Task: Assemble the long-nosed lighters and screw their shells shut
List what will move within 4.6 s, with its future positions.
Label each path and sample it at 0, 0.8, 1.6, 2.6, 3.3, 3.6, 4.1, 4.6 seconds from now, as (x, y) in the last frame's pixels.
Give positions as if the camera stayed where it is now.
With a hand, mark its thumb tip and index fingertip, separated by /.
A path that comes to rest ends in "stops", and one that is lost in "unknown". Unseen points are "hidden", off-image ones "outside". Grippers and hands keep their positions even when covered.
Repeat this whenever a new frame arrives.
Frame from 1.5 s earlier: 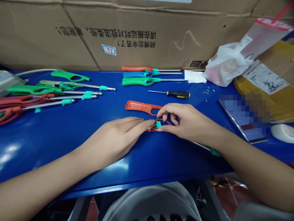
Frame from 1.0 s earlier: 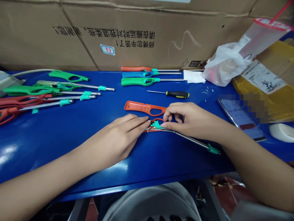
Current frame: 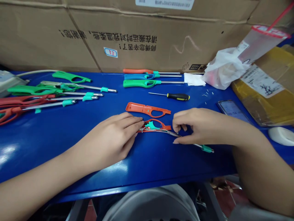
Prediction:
left hand: (139, 133)/(147, 125) (137, 133)/(149, 124) (141, 136)/(151, 130) (137, 140)/(152, 133) (142, 137)/(148, 131) (142, 137)/(145, 130) (141, 135)/(143, 134) (143, 131)/(143, 131)
right hand: (174, 141)/(181, 135) (172, 123)/(172, 128) (159, 127)/(159, 130) (163, 130)/(159, 134) (158, 129)/(160, 133) (159, 128)/(159, 132) (162, 131)/(163, 131) (162, 130)/(163, 131)

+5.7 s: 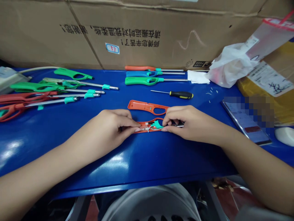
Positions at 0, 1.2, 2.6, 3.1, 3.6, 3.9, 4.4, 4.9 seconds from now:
orange long-nosed lighter body: (153, 127) (152, 125) (151, 126) (151, 122) stops
orange lighter shell half: (148, 107) (148, 107) (148, 107) (148, 107) (148, 107) (150, 105) (153, 91) (154, 88)
left hand: (140, 129)/(143, 130) (143, 129)/(144, 126) (139, 129)/(140, 129) (138, 125)/(140, 126) (135, 124)/(138, 121) (137, 122)/(139, 121) (129, 103)/(136, 89) (135, 114)/(132, 109)
right hand: (164, 128)/(166, 130) (170, 120)/(168, 125) (171, 126)/(174, 125) (172, 123)/(173, 125) (172, 108)/(169, 103) (171, 109)/(170, 108) (176, 99)/(174, 104) (175, 95)/(178, 101)

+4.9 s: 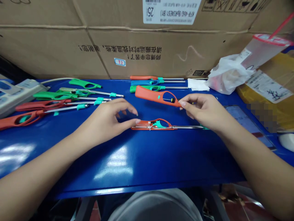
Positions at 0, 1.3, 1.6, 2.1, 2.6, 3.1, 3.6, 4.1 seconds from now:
orange lighter shell half: (157, 97) (154, 99) (154, 99) (154, 99) (153, 100) (155, 107) (154, 115) (155, 119)
left hand: (140, 120)/(136, 115) (144, 124)/(147, 118) (145, 125)/(148, 121) (147, 127)/(151, 122) (144, 127)/(148, 123) (141, 118)/(142, 108) (143, 121)/(144, 110) (146, 125)/(146, 115)
right hand: (176, 103)/(179, 108) (172, 104)/(176, 108) (172, 104)/(175, 108) (172, 104)/(175, 108) (171, 106)/(174, 109) (172, 109)/(177, 115) (173, 121)/(172, 118) (176, 122)/(173, 122)

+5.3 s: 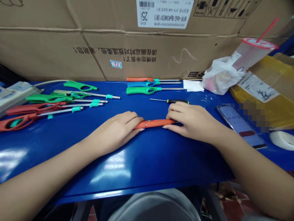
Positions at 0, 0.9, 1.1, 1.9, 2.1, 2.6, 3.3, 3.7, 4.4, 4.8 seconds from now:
orange long-nosed lighter body: (154, 125) (153, 128) (151, 124) (153, 132) (154, 133) (157, 127) (154, 117) (158, 120) (158, 129) (159, 129)
orange lighter shell half: (151, 123) (149, 127) (146, 124) (147, 133) (148, 134) (152, 127) (148, 116) (152, 119) (153, 128) (154, 129)
black and yellow screwdriver: (172, 101) (172, 101) (172, 101) (172, 101) (172, 101) (172, 101) (172, 101) (172, 101) (186, 84) (236, 72)
left hand: (142, 129)/(144, 121) (144, 133)/(141, 136) (145, 124)/(147, 127) (148, 139)/(156, 132) (149, 141)/(156, 134) (147, 136)/(150, 127) (138, 121)/(141, 117) (144, 123)/(145, 117) (144, 133)/(149, 121) (146, 134)/(148, 126)
right hand: (167, 125)/(172, 123) (160, 126)/(162, 126) (159, 127)/(155, 118) (159, 134)/(151, 130) (157, 135)/(152, 130) (159, 132)/(156, 128) (168, 120)/(167, 120) (166, 123)/(168, 122) (185, 90)/(184, 89) (236, 57)/(226, 67)

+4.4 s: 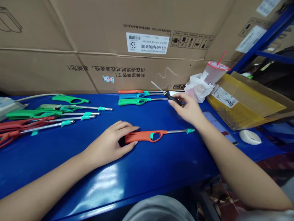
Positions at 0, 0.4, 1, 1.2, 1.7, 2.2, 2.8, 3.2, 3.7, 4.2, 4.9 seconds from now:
orange long-nosed lighter body: (149, 136) (150, 136) (154, 140) (157, 143) (154, 145) (154, 145) (154, 145) (154, 145) (154, 145) stops
orange lighter shell half: (144, 136) (146, 136) (150, 140) (153, 143) (150, 146) stops
black and yellow screwdriver: (170, 96) (204, 88) (200, 91) (194, 91) (154, 109) (156, 111) (154, 112) (151, 116) (151, 119) (144, 127) (142, 129)
small silver screw: hidden hidden hidden (171, 116) (136, 138) (136, 137) (134, 138) (132, 138) (128, 142) (127, 149) (127, 150)
left hand: (136, 141)/(140, 129) (138, 141)/(140, 134) (143, 149)/(145, 139) (145, 154)/(146, 142) (138, 143)/(141, 135) (139, 141)/(140, 137) (137, 139)/(137, 140) (135, 139)/(134, 142) (141, 151)/(139, 135) (142, 153)/(143, 144) (142, 153)/(144, 144)
right hand: (169, 101)/(170, 100) (202, 78)/(198, 83) (194, 81)/(199, 89) (198, 72)/(195, 85) (155, 83)/(157, 101) (160, 87)/(158, 103) (163, 91)/(159, 104) (154, 103)/(154, 108) (155, 108)/(154, 111) (141, 126)/(145, 125) (138, 131)/(143, 127)

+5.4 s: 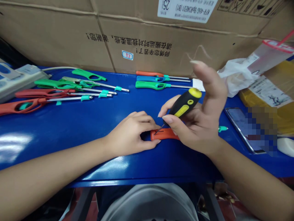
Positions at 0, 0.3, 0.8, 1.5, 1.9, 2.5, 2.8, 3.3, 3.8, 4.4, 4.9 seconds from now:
black and yellow screwdriver: (178, 109) (177, 112) (177, 110) (175, 108) (176, 111) (177, 112) (177, 110) (178, 113) (182, 115) (179, 113) (179, 114)
right hand: (164, 123)/(187, 73) (170, 124)/(175, 91) (179, 112)/(178, 62) (177, 116)/(171, 73) (169, 124)/(172, 84) (176, 120)/(167, 84) (178, 119)/(175, 68) (175, 128)/(177, 81) (169, 128)/(172, 98) (169, 127)/(173, 88) (187, 113)/(169, 84)

